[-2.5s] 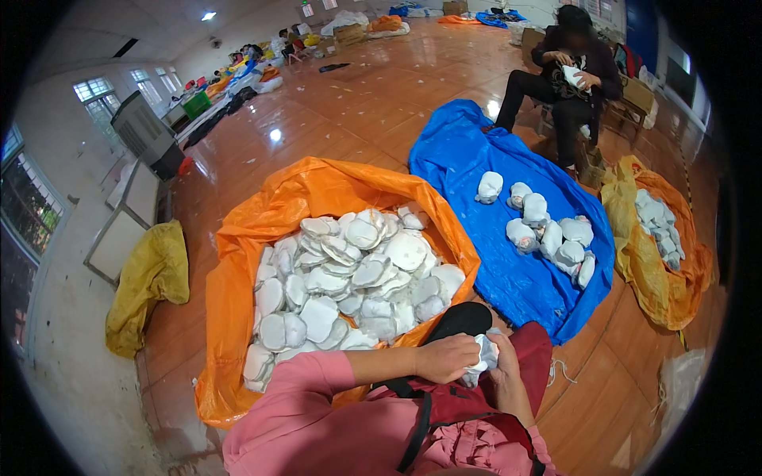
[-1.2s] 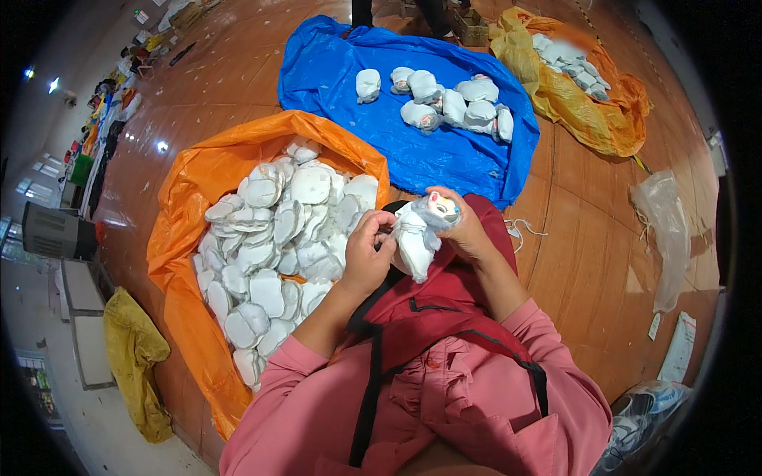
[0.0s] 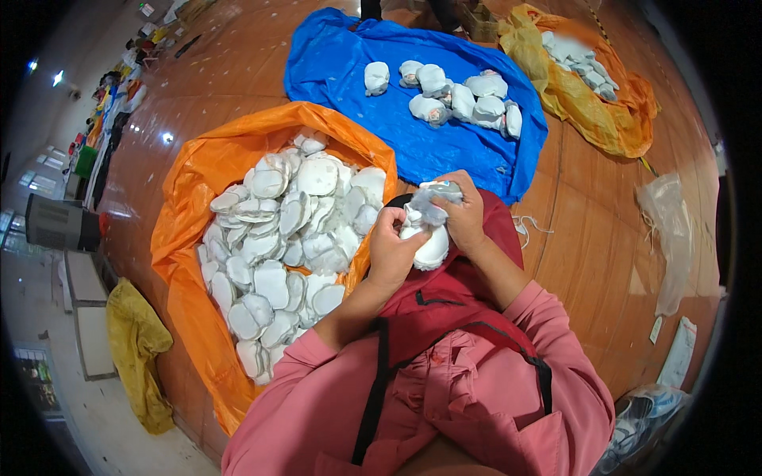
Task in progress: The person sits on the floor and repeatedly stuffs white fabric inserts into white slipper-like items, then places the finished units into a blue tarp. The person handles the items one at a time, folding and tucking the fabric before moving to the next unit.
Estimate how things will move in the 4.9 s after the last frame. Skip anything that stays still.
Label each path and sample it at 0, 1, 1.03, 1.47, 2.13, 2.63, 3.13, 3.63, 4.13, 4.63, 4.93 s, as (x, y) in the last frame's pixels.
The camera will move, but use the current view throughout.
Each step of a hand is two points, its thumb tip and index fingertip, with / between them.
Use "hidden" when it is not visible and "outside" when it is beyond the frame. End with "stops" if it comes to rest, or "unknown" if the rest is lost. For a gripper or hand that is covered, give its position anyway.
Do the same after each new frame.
grey and white plush doll: (429, 224) (410, 226) (409, 228) (424, 229) (422, 254) (422, 260) (401, 236) (377, 218) (389, 227) (390, 246) (403, 255)
left hand: (426, 235)/(410, 221) (396, 222)/(388, 214) (394, 222)/(386, 214) (404, 233)/(399, 229) (427, 250)/(403, 216) (429, 252)/(409, 207) (401, 226)/(389, 203) (387, 208)/(373, 189) (392, 211)/(371, 195) (390, 237)/(373, 215) (396, 248)/(388, 229)
right hand: (431, 199)/(438, 184) (412, 216)/(421, 178) (409, 226)/(416, 179) (423, 204)/(431, 185) (420, 238)/(411, 210) (420, 241)/(416, 207) (417, 227)/(414, 217) (394, 237)/(400, 212) (406, 234)/(411, 224) (404, 261)/(402, 245) (404, 273)/(397, 247)

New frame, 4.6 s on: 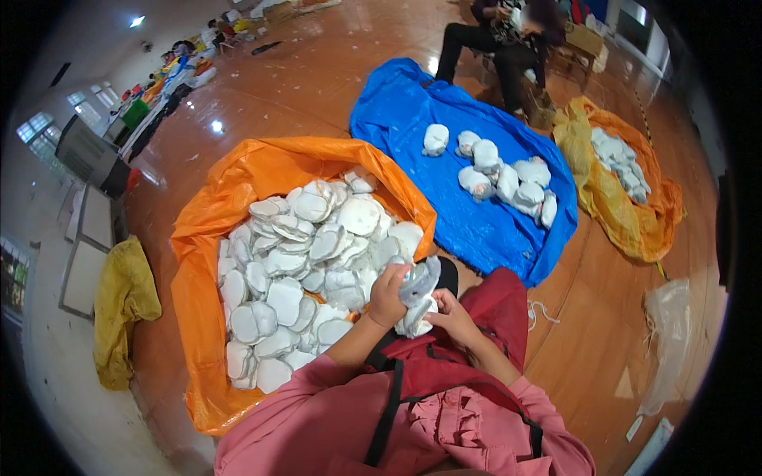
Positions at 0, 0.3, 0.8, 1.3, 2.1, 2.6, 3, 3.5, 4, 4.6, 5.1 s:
grey and white plush doll: (416, 297) (424, 309) (425, 297) (424, 327) (400, 343) (407, 337) (409, 321) (407, 317) (407, 314) stops
left hand: (418, 289)/(411, 265) (420, 301)/(419, 281) (427, 284)/(406, 265) (415, 330)/(435, 287) (403, 336)/(403, 335) (405, 322)/(404, 330) (413, 312)/(409, 305) (416, 305)/(406, 302) (406, 293)/(408, 299) (406, 306)/(411, 288) (410, 292)/(410, 287)
right hand: (424, 314)/(426, 300) (421, 325)/(420, 301) (431, 319)/(441, 305) (430, 329)/(428, 318) (427, 357)/(426, 335) (430, 341)/(434, 325) (433, 321)/(437, 312) (430, 311)/(433, 302) (420, 318)/(430, 299) (420, 309)/(428, 298) (415, 310)/(424, 296)

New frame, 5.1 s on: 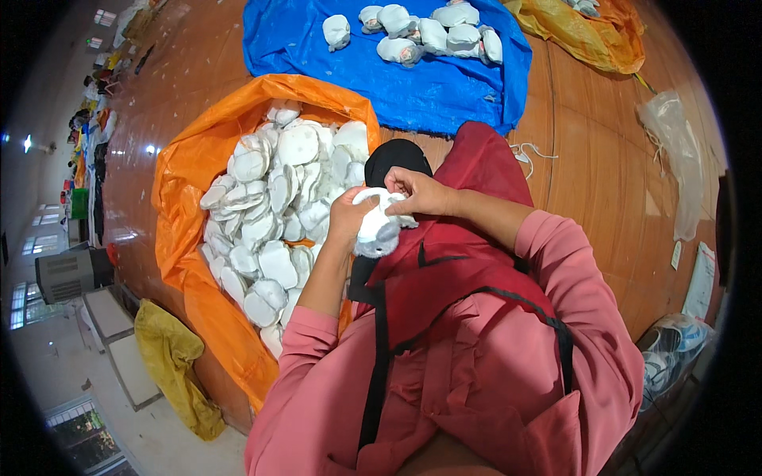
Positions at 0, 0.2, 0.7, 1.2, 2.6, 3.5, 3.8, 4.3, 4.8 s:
grey and white plush doll: (379, 223) (375, 220) (379, 223) (381, 219) (402, 221) (407, 212) (408, 211) (416, 210) (424, 213)
left hand: (376, 197)/(374, 192) (371, 194)/(368, 188) (370, 196)/(371, 191) (370, 195)/(370, 192) (394, 197)/(383, 188) (396, 190)/(379, 190) (396, 186)/(388, 194) (405, 195)/(389, 193) (420, 198)/(410, 199)
right hand: (389, 216)/(391, 195) (386, 222)/(390, 199) (384, 220)/(386, 192) (390, 215)/(394, 193) (405, 198)/(408, 189) (411, 193)/(405, 168) (409, 193)/(402, 174) (415, 188)/(402, 169) (422, 186)/(409, 172)

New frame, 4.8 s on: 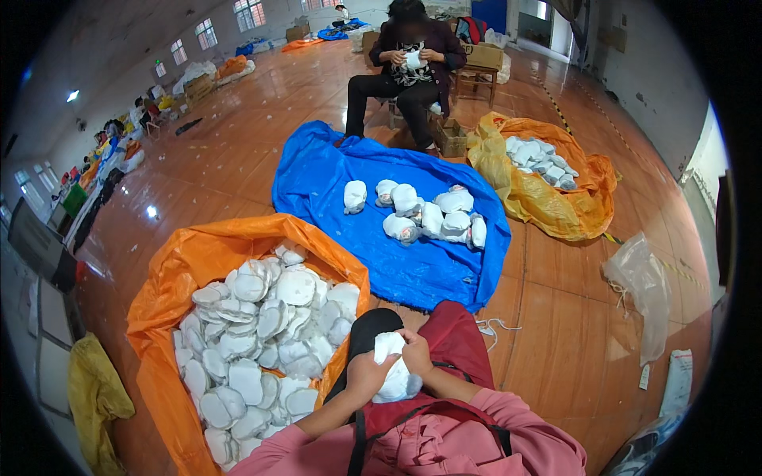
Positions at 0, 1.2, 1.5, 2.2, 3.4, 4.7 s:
grey and white plush doll: (395, 368) (385, 353) (381, 358) (379, 353) (380, 341) (371, 347)
left hand: (396, 354)/(386, 355) (381, 351)/(367, 338) (379, 353)/(372, 341) (374, 348)/(366, 333) (370, 356)/(363, 336) (372, 342)/(360, 354)
right hand: (397, 347)/(389, 334) (389, 347)/(384, 333) (389, 367)/(373, 348) (386, 355)/(375, 343) (396, 349)/(385, 336) (373, 354)/(374, 356)

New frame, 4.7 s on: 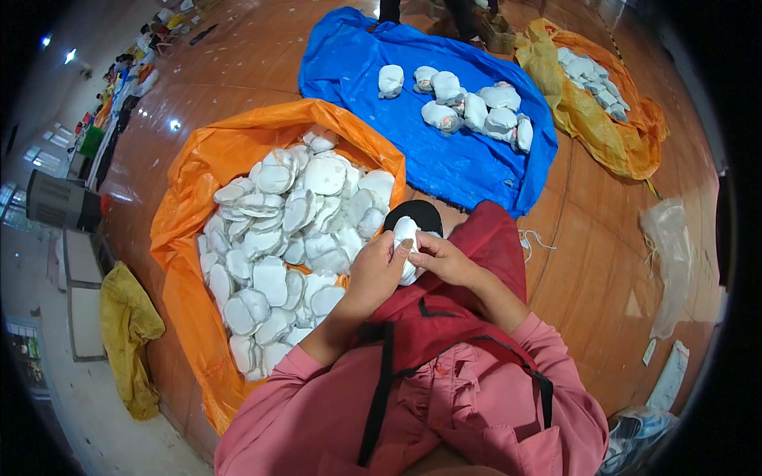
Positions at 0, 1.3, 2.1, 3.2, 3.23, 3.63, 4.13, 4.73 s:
grey and white plush doll: (406, 246) (406, 240) (415, 239) (399, 265) (399, 265) (405, 248) (416, 242) (427, 260)
left hand: (408, 241)/(393, 254) (395, 230)/(396, 248) (391, 242)/(396, 239) (360, 240)/(366, 239) (361, 240)/(366, 237) (390, 270)/(387, 250) (381, 282)/(401, 274) (425, 275)/(417, 240)
right hand: (408, 255)/(409, 257) (416, 249)/(419, 240) (414, 257)/(418, 257) (422, 270)/(420, 252) (422, 267)/(421, 250) (439, 240)/(439, 218) (445, 234)/(443, 213) (443, 252)/(432, 226)

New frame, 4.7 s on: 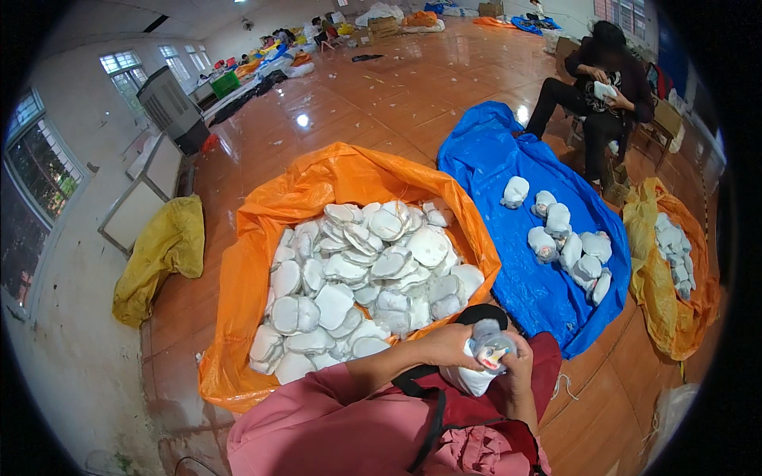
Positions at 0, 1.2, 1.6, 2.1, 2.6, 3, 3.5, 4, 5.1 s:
grey and white plush doll: (481, 357) (474, 340) (473, 314) (489, 326) (550, 332) (579, 230) (561, 242) stops
large orange woven sack: (345, 274) (345, 274) (345, 274) (345, 274) (345, 274) (345, 274) (345, 274) (353, 289) (347, 278)
left hand: (481, 366)/(487, 336) (474, 329)/(469, 317) (467, 311)/(460, 296) (455, 321)/(459, 315) (351, 367)/(355, 367) (334, 359)/(333, 361) (267, 332)/(246, 321) (237, 299)/(211, 287) (314, 422)/(317, 415)
right hand: (503, 354)/(503, 330) (485, 356)/(487, 339) (487, 346)/(485, 329) (510, 346)/(506, 339) (560, 323)/(555, 324) (573, 284)/(570, 278) (530, 327)/(527, 323) (528, 328)/(524, 325) (311, 357)/(323, 355)

